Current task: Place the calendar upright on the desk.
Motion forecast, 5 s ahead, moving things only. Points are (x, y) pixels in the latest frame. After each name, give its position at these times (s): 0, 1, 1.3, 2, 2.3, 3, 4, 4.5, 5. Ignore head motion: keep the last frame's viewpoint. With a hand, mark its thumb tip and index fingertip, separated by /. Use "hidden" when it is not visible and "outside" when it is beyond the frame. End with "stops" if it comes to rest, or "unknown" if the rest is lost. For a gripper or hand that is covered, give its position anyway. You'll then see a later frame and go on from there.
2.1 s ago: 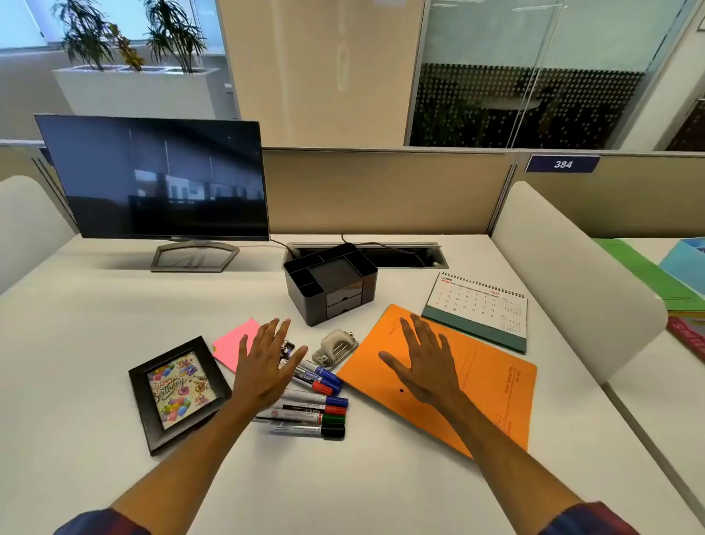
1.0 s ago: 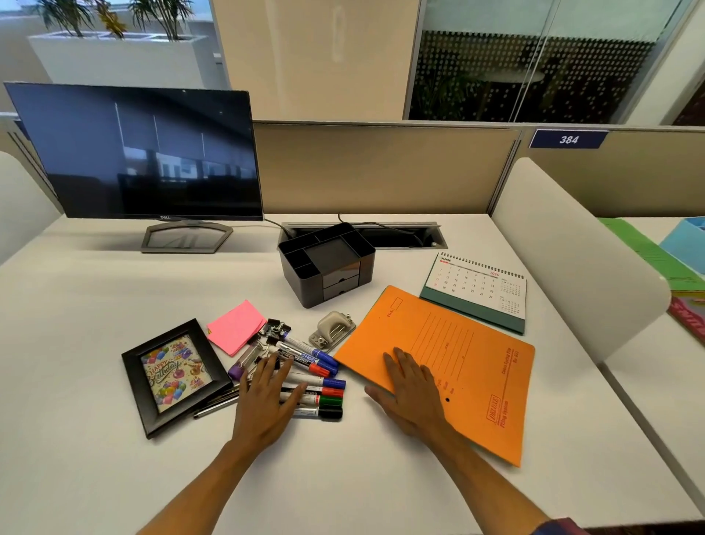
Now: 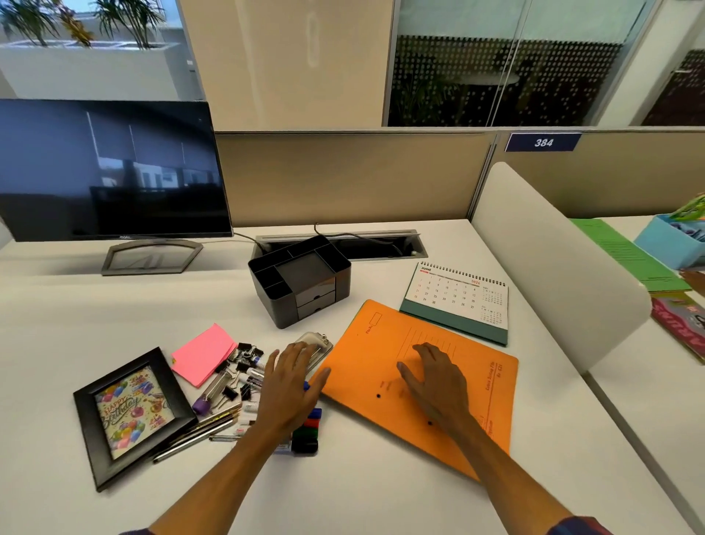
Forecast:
spiral desk calendar: (457, 302) (457, 302) (457, 302) (456, 288) (460, 272) (463, 272) (470, 254) (470, 248) (471, 245)
left hand: (327, 369)/(315, 352) (406, 317)/(394, 295) (419, 321)/(403, 297) (407, 304)/(401, 294) (412, 300)/(406, 283) (423, 298)/(414, 277) (428, 278)/(423, 256) (426, 268)/(423, 253) (423, 265)/(416, 249)
right hand: (402, 363)/(414, 348) (474, 335)/(503, 324) (489, 325)/(510, 320) (503, 323)/(509, 310) (500, 314)/(511, 298) (502, 310)/(505, 296) (502, 293)/(506, 277) (503, 284)/(502, 274) (498, 286)/(516, 277)

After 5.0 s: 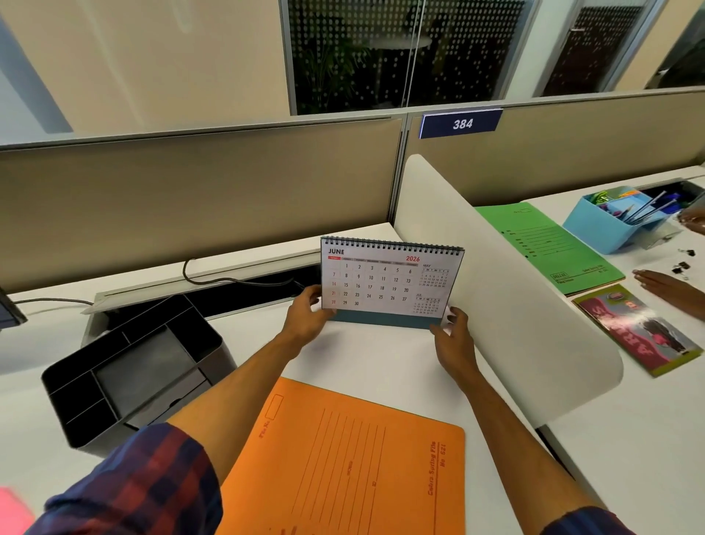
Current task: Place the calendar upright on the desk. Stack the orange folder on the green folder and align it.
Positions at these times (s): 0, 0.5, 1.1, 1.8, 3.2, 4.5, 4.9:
spiral desk calendar: (389, 282) (400, 320) stops
orange folder: (347, 472) (347, 472) (347, 472) (345, 467) (283, 478) (178, 500) (209, 502)
left hand: (334, 310)/(323, 287) (306, 370)/(298, 340) (264, 458)/(258, 421) outside/(256, 508) outside outside outside
right hand: (431, 323)/(451, 306) (406, 375)/(409, 360) (361, 451)/(367, 418) outside (355, 514)/(394, 439) outside (360, 521)/(385, 456)

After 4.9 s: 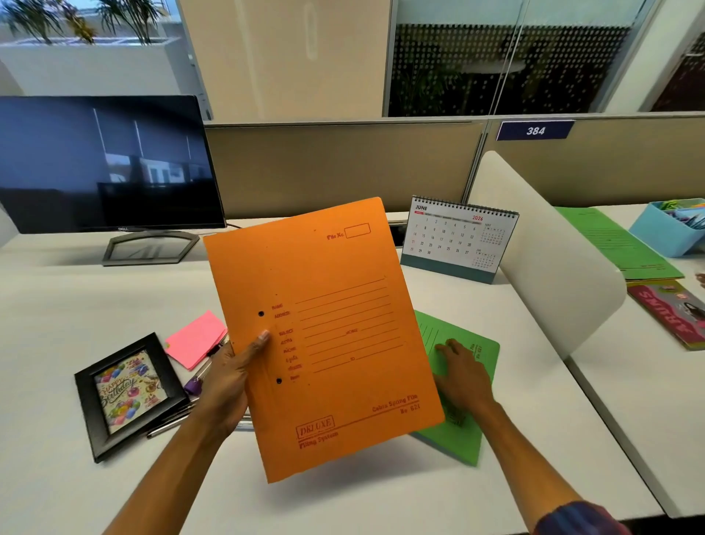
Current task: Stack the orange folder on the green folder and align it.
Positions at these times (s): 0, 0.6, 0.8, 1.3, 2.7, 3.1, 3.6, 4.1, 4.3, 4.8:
orange folder: (327, 334) (333, 323) (335, 320) (336, 320) (361, 277) (362, 286) (384, 315) (392, 317) (391, 315) (405, 327)
green folder: (443, 381) (448, 383) (449, 390) (451, 395) (360, 141) (362, 166) (388, 231) (395, 232) (365, 227) hidden
left hand: (263, 332)/(266, 318) (271, 320)/(274, 307) (274, 317)/(277, 305) (275, 316)/(278, 303) (296, 271)/(280, 259) (304, 287)/(297, 268) (323, 317)/(318, 293) (333, 312)/(329, 290) (329, 322)/(332, 306) (342, 310)/(334, 300)
right hand: (418, 370)/(439, 345) (428, 352)/(458, 323) (430, 355)/(460, 333) (441, 342)/(456, 333) (472, 279)/(440, 274) (423, 309)/(435, 282) (426, 334)/(436, 312) (441, 316)/(450, 294) (441, 328)/(443, 310) (454, 316)/(464, 304)

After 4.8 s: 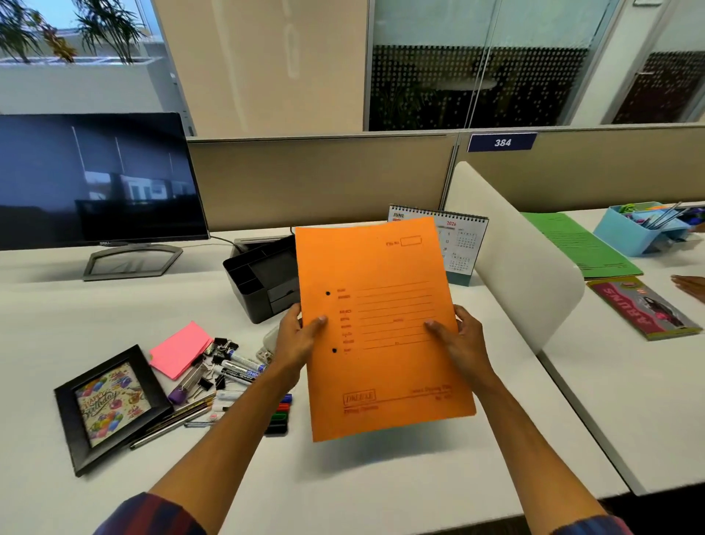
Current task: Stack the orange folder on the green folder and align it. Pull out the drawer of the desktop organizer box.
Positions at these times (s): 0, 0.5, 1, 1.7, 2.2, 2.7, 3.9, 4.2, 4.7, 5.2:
orange folder: (382, 325) (421, 358) (443, 371) (467, 363) (479, 365) (481, 361) (483, 350) stops
black desktop organizer box: (267, 278) (267, 278) (267, 278) (267, 278) (267, 278) (267, 278) (267, 278) (241, 238) (260, 247) (273, 252)
left hand: (324, 312)/(315, 303) (361, 349)/(358, 336) (392, 359)/(393, 352) (420, 359)/(424, 352) (438, 355)/(434, 353) (410, 358)/(392, 345) (250, 295)/(237, 297) (251, 291)/(238, 290) (249, 284)/(240, 280) (247, 274)/(244, 269)
right hand: (428, 313)/(439, 303) (458, 346)/(466, 339) (478, 357)/(486, 352) (510, 350)/(515, 360) (505, 353)/(514, 359) (445, 359)/(450, 344) (320, 286)/(329, 268) (307, 273)/(322, 253) (318, 262)/(325, 260) (317, 263)/(328, 259)

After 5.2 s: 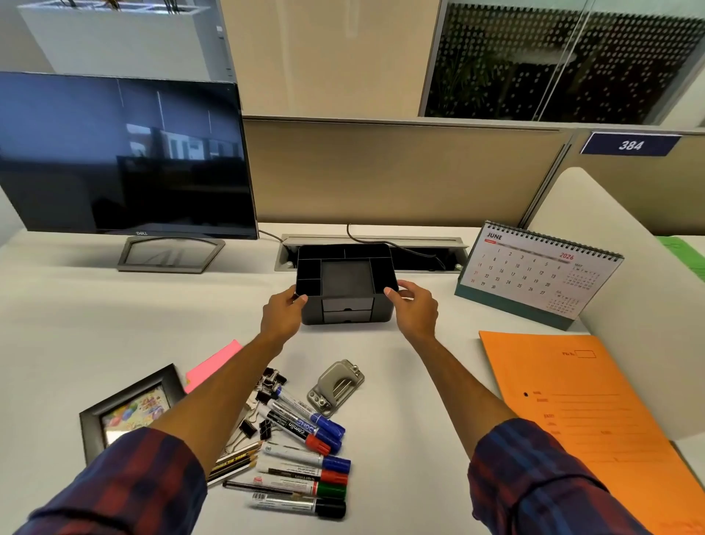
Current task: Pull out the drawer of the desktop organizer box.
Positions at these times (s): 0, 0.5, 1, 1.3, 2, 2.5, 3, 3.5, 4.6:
small translucent drawer: (347, 304) (347, 304) (347, 304) (347, 304) (353, 303) (356, 312) (364, 328) (394, 359) (388, 371)
left hand: (303, 295)/(298, 285) (309, 293)/(303, 282) (298, 332)/(291, 318) (292, 378)/(288, 365) (280, 473)/(273, 434) (271, 505)/(246, 454) (261, 520)/(233, 475) (254, 524)/(231, 497) (253, 524)/(224, 491)
right hand: (388, 288)/(400, 282) (394, 287)/(406, 281) (385, 314)/(392, 310) (355, 329)/(355, 320) (337, 310)/(337, 309) (350, 312)/(349, 323) (367, 341)/(375, 345) (392, 366)/(408, 375) (353, 378)/(366, 365)

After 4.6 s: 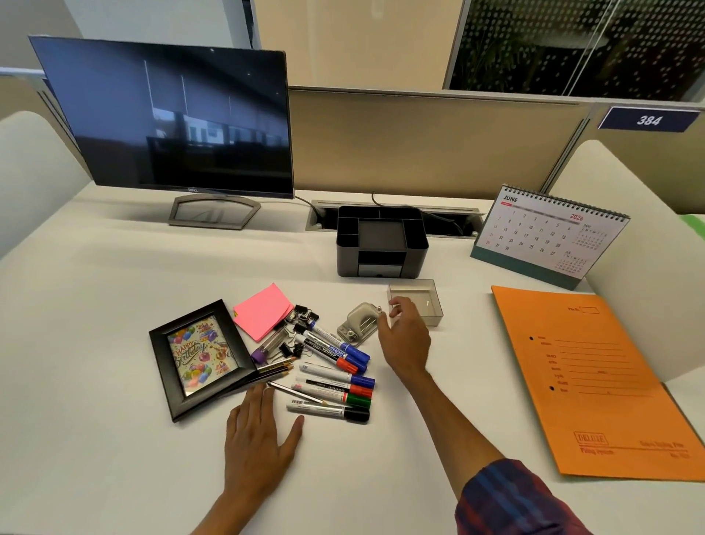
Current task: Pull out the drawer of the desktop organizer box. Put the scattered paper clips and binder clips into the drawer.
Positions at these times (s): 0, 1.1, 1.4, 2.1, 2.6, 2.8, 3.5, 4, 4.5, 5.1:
black binder clip: (297, 350) (296, 347) (297, 347) (311, 318) (414, 294) (422, 296) (412, 295) stops
black binder clip: (300, 329) (300, 329) (300, 329) (300, 329) (300, 329) (300, 329) (300, 329) hidden hidden (279, 335)
left hand: (296, 416)/(268, 398) (296, 416)/(272, 376) stops
right hand: (379, 312)/(391, 303) (295, 348)/(295, 340) (296, 346)/(292, 338) (307, 322)/(311, 317) (408, 291)/(413, 289) (419, 295)/(424, 291) (306, 327)/(305, 309) (300, 332)/(295, 322) (290, 344)/(286, 326) (277, 335)/(285, 332)

